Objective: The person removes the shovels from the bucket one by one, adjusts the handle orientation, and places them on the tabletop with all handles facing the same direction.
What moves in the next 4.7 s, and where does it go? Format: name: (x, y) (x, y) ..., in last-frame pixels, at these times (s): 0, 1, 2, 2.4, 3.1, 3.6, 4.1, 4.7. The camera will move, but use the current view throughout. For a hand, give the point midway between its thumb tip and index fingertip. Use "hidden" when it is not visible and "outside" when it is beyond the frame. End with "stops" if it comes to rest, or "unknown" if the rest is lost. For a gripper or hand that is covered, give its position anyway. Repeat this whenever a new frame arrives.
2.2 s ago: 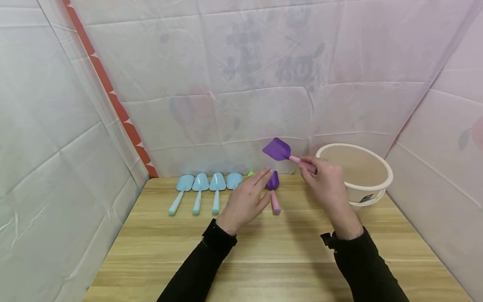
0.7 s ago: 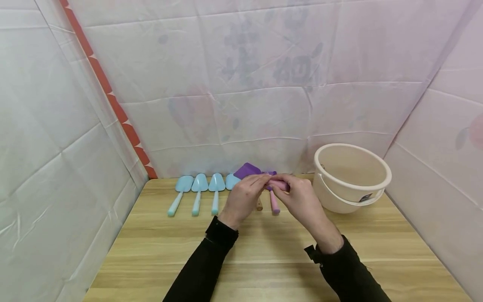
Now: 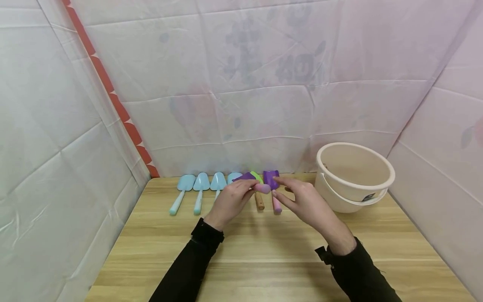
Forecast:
purple shovel with pink handle: (251, 182) (251, 205) (252, 214) (250, 216) (249, 218) (249, 221) stops
left hand: (264, 189) (263, 215) (262, 227) (260, 230) (259, 233) (258, 227) (262, 214) (262, 199)
right hand: (282, 187) (289, 201) (293, 207) (292, 209) (292, 209) (298, 199) (315, 176) (335, 168)

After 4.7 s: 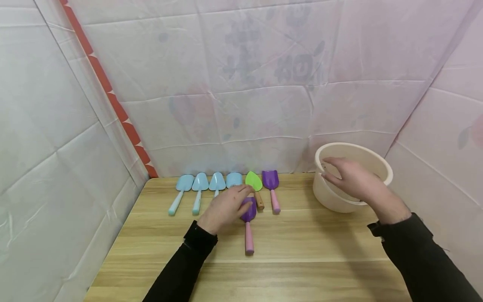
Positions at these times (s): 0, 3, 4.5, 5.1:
green shovel with wooden handle: hidden hidden (347, 171) (345, 161)

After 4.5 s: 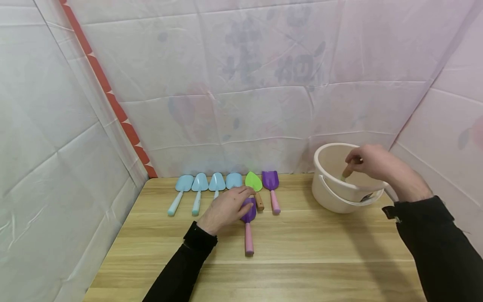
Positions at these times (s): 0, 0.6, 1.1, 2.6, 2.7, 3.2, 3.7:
green shovel with wooden handle: (347, 172) (346, 162) (339, 154) (297, 186) (296, 188) (293, 198) (291, 203)
left hand: (262, 201) (259, 200) (257, 199) (257, 205) (258, 205) (260, 211) (260, 214)
right hand: (361, 167) (360, 159) (357, 157) (312, 193) (311, 195) (309, 206) (308, 210)

